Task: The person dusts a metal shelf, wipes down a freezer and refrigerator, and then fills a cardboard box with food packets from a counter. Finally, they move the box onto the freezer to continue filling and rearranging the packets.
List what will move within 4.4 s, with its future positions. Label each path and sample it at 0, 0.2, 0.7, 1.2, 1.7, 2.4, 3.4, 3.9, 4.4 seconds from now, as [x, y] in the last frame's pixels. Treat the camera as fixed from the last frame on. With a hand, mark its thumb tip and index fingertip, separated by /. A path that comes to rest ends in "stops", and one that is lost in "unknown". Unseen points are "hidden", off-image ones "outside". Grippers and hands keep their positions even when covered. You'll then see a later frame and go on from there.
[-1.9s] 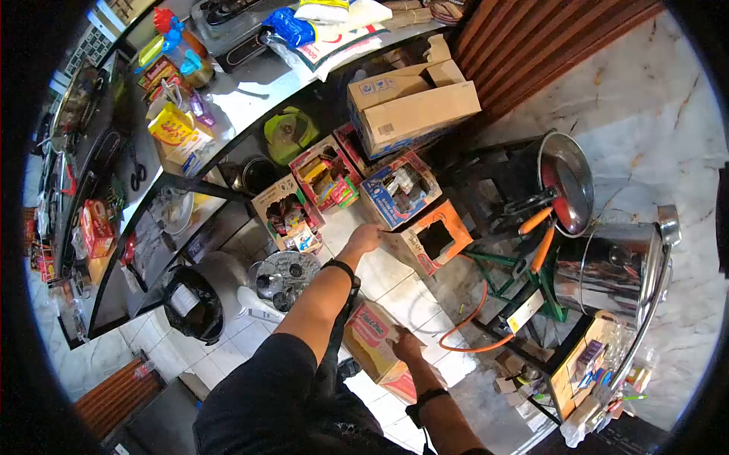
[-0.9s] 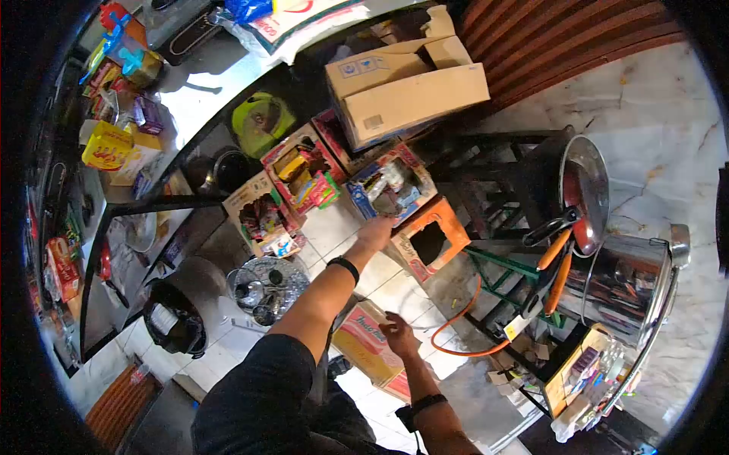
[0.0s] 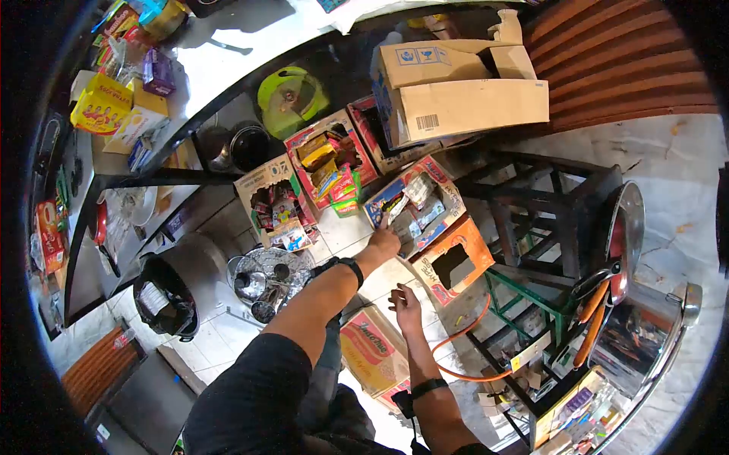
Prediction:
blue Indomie Hype Abis noodle box: [413, 206] [393, 229] [375, 251] [373, 261] [379, 257] [393, 277] [336, 414] [237, 424] [204, 421]
brown box with green and red print and torn opening: [276, 202] [276, 202] [276, 202] [285, 200] [283, 201] [241, 223] outside outside [224, 448]
left hand: [389, 245]/[386, 245] [381, 275]/[378, 276] [312, 203]/[304, 202] [265, 209]/[263, 208] [263, 218]/[263, 217] [225, 254]/[226, 256] outside/[201, 448] outside [239, 444]/[242, 442]
right hand: [394, 294]/[398, 285] [399, 287]/[392, 286] [379, 287]/[374, 287] [382, 303]/[382, 301] [376, 302]/[375, 298] [404, 339]/[408, 329] outside/[374, 443] outside/[267, 454] [218, 448]/[217, 440]

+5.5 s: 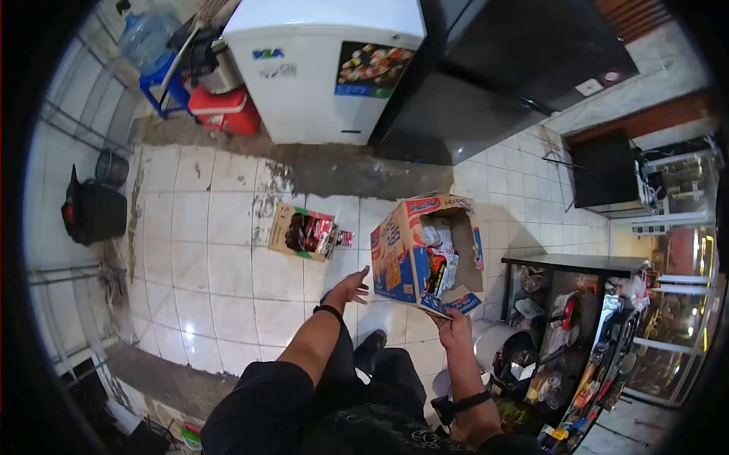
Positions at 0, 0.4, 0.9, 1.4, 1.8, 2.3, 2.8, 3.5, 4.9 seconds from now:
blue Indomie Hype Abis noodle box: [428, 253] [468, 243] [560, 204] hidden hidden hidden hidden hidden hidden
left hand: [366, 267]/[364, 274] [417, 243]/[435, 245] [470, 197]/[488, 191] [570, 63]/[586, 63] unknown
right hand: [447, 309]/[450, 297] [529, 302]/[535, 279] [631, 261]/[624, 238] [701, 191]/[708, 172] unknown

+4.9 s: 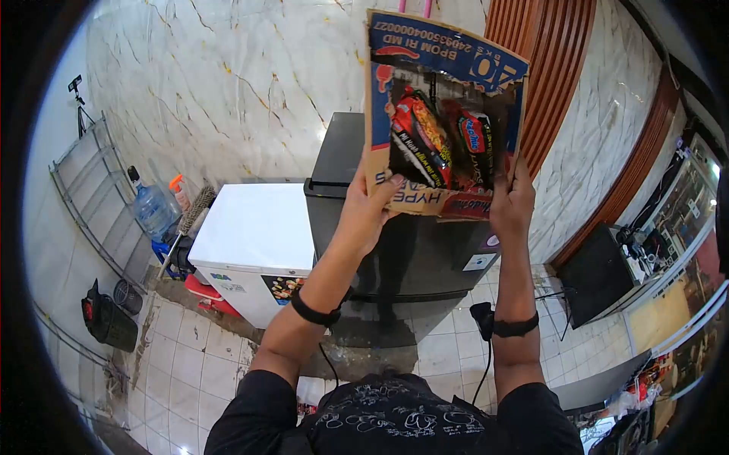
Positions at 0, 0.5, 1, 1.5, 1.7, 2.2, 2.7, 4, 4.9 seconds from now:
blue Indomie Hype Abis noodle box: [445, 119] [477, 117] [472, 122] [467, 130] [466, 129] [484, 122] [467, 107] [479, 127] [469, 125]
left hand: [401, 179]/[387, 149] [455, 159]/[448, 139] [454, 158]/[453, 142] [446, 145]/[430, 115] [432, 141]/[435, 115] [463, 113]/[466, 90] [473, 146]/[414, 125] [469, 146]/[449, 105] [435, 150]/[436, 122]
right hand: [505, 170]/[509, 145] [525, 157]/[530, 140] [516, 147]/[518, 137] [510, 153]/[510, 154] [511, 151]/[510, 151] [497, 166]/[492, 157] [491, 149]/[488, 140] [500, 167]/[523, 154] [510, 169]/[516, 160]

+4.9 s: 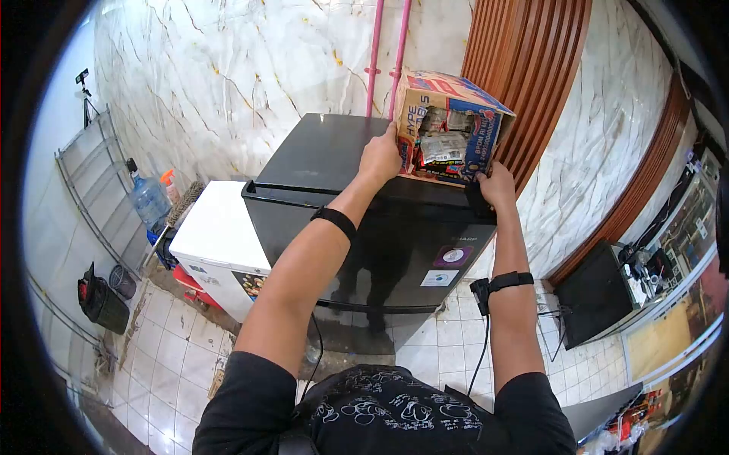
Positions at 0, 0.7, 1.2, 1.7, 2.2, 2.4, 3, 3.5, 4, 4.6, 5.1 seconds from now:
brown box with green and red print and torn opening: [219, 378] [219, 378] [219, 378] [219, 378] [219, 378] [219, 378] [223, 389] [227, 387] [234, 395] stops
bunch of red and black coffee sachet strips: hidden hidden hidden [228, 396] [228, 396] [228, 396] [224, 390] [228, 385] [246, 404] [220, 400] [188, 394]
orange and silver sachet strip: hidden hidden hidden hidden hidden hidden hidden hidden hidden [225, 398] [193, 385]
left hand: [389, 151]/[393, 121] [391, 152]/[389, 125] [364, 203]/[371, 177] [274, 356]/[280, 350] [247, 419]/[251, 413] [232, 419]/[234, 416] [229, 407]/[229, 406] [239, 391]/[242, 394] [256, 399]/[261, 401] [232, 402]/[238, 406] [205, 391]/[211, 393]
right hand: [482, 175]/[491, 165] [489, 175]/[493, 166] [470, 190]/[480, 170] [312, 338]/[310, 329] [277, 429]/[277, 421] [263, 431]/[265, 426] [238, 407]/[246, 389] [237, 401]/[238, 388] [250, 408]/[258, 396] [230, 410]/[231, 401] [202, 401]/[201, 394]

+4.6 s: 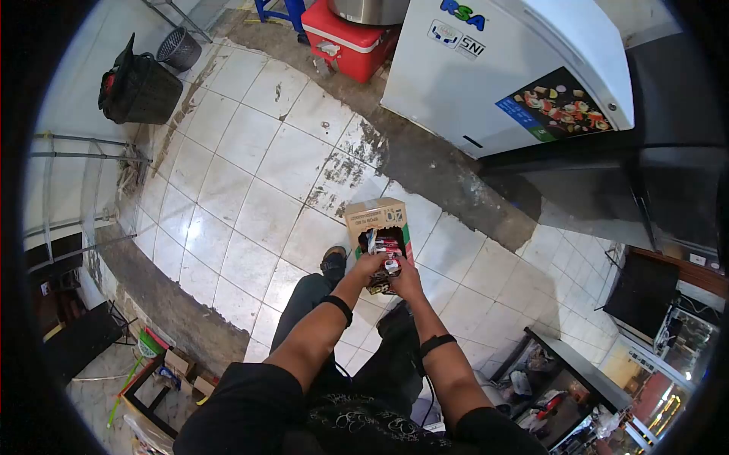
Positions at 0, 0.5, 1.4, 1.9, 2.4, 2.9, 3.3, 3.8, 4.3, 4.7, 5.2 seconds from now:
bunch of red and black coffee sachet strips: [386, 262] [415, 305] hidden [626, 30] [581, 23] [578, 27] [595, 36] [602, 9] outside [589, 21] [589, 21]
orange and silver sachet strip: [370, 242] [382, 259] hidden outside outside outside outside outside outside outside outside
left hand: [386, 253]/[385, 256] [418, 276]/[419, 275] unknown
right hand: [390, 275]/[394, 258] [426, 310]/[428, 295] unknown

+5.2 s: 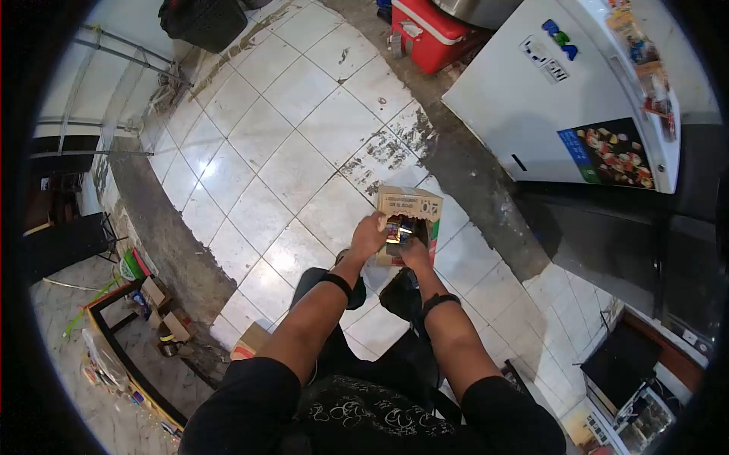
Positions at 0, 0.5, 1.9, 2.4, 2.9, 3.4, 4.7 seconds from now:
brown box with green and red print and torn opening: [407, 226] [408, 228] [620, 12] hidden hidden hidden hidden
red, yellow and blue sachet strips: [399, 231] hidden hidden hidden [654, 56] hidden hidden
left hand: [387, 232]/[384, 217] [402, 212]/[410, 191] unknown
right hand: [398, 248]/[407, 241] [382, 224]/[391, 206] unknown

